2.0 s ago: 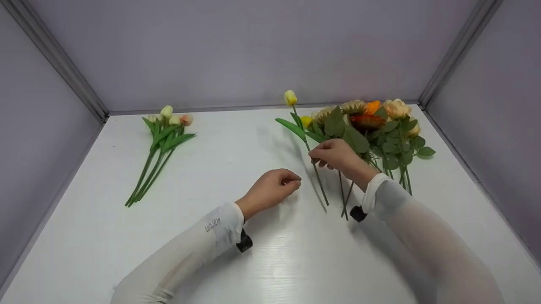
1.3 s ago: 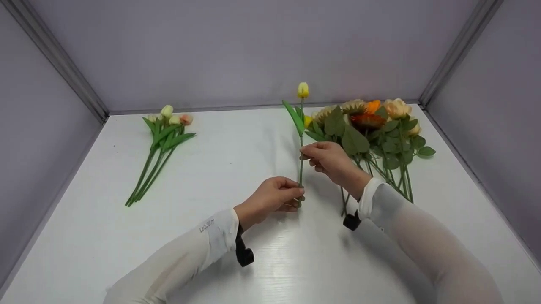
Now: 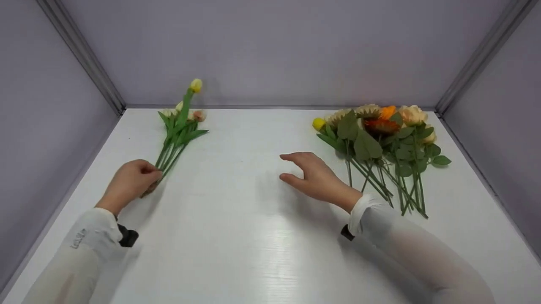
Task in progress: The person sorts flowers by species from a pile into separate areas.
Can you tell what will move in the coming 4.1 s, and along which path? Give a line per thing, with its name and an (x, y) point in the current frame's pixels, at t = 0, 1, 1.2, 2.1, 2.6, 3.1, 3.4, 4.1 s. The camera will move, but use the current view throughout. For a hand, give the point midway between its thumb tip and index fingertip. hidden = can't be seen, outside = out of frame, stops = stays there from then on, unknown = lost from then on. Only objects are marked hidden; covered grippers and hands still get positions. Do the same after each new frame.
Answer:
pale yellow tulip: (178, 131) (147, 146) stops
cream sunflower: (347, 148) (347, 148) (347, 148) (347, 148) (348, 150) (351, 144) (350, 137) (318, 134)
left hand: (166, 173) (136, 183) (139, 173) (322, 184) (350, 211) (335, 196) (327, 184) (313, 186)
right hand: (281, 166) (279, 183) (289, 177) (356, 163) (351, 166) (349, 159) (345, 149) (314, 144)

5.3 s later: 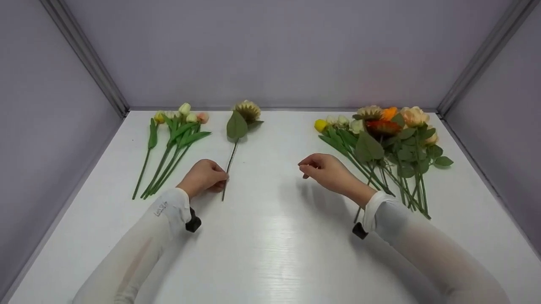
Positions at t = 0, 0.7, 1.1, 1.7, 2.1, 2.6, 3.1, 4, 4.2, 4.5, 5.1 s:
red-orange sunflower: (375, 159) (375, 159) (375, 159) (384, 159) (382, 160) (381, 154) (349, 141) (296, 142) (278, 139) (256, 137) (254, 143)
left hand: (230, 176) (231, 175) (263, 152) (348, 202) (356, 211) (346, 198) (333, 179) (295, 175) (276, 169) (252, 161) (247, 162)
right hand: (300, 166) (319, 163) (362, 156) (376, 168) (377, 169) (376, 158) (346, 142) (301, 145) (300, 146) (293, 155) (293, 166)

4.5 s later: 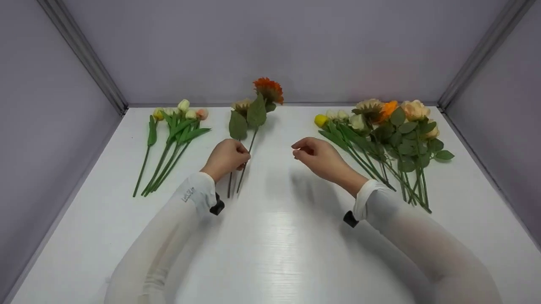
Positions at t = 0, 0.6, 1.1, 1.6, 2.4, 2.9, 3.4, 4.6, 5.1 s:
cream sunflower: (375, 136) (375, 136) (375, 136) (375, 136) (375, 136) (379, 139) (380, 124) (303, 125) (252, 125)
left hand: (252, 158) (247, 158) (253, 153) (302, 148) (365, 214) (359, 213) (347, 184) (299, 170) (255, 164)
right hand: (293, 151) (293, 162) (306, 161) (353, 144) (382, 150) (383, 149) (374, 130) (304, 135) (292, 155)

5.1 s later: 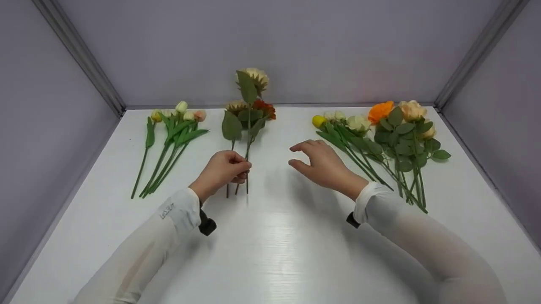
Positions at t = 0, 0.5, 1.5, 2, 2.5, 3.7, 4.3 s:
cream sunflower: (249, 127) (242, 137) stops
bright yellow tulip: (341, 148) (341, 148) (341, 148) (341, 148) (344, 149) (322, 117) (314, 123)
left hand: (253, 165) (242, 171) (252, 153) (310, 168) (343, 204) (319, 171) (312, 175)
right hand: (289, 157) (287, 175) (312, 169) (353, 159) (361, 166) (320, 143) (311, 145)

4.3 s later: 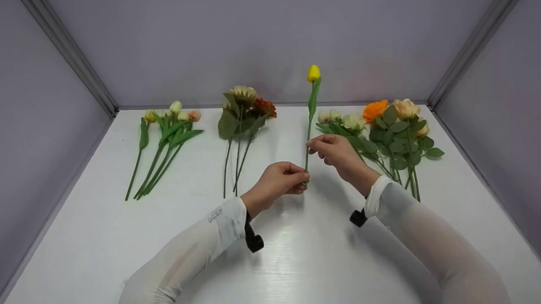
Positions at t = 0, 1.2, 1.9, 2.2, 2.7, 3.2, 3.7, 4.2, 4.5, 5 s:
bright yellow tulip: (310, 122) (141, 141) (144, 147) stops
pale pink tulip: (335, 130) (335, 130) (335, 130) (335, 130) (335, 130) (335, 130) (345, 142) (342, 115) (333, 114) (323, 122)
left hand: (308, 174) (140, 178) (143, 171) (189, 147) (311, 182) (332, 202) (325, 200) (320, 175) (320, 165) (313, 171)
right hand: (307, 144) (299, 160) (323, 154) (344, 143) (356, 154) (354, 156) (350, 158) (337, 133) (325, 131) (317, 138)

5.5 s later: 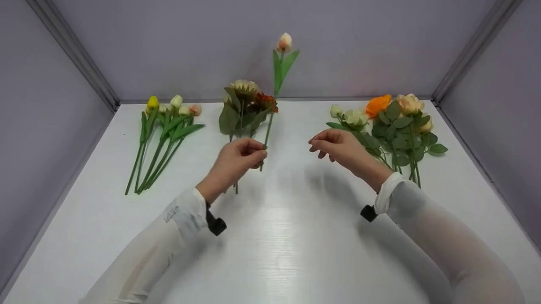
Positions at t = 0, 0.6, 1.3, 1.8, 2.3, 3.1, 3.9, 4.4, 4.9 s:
pale pink tulip: (275, 100) (160, 127) (155, 138) stops
white tulip: (352, 134) (352, 134) (352, 134) (352, 134) (352, 134) (349, 139) (316, 119) (304, 125) (258, 106)
left hand: (265, 151) (154, 162) (146, 170) (213, 141) (321, 178) (331, 197) (311, 169) (302, 173) (254, 155)
right hand: (310, 143) (262, 175) (274, 181) (309, 157) (363, 150) (359, 152) (314, 140) (304, 144) (298, 152)

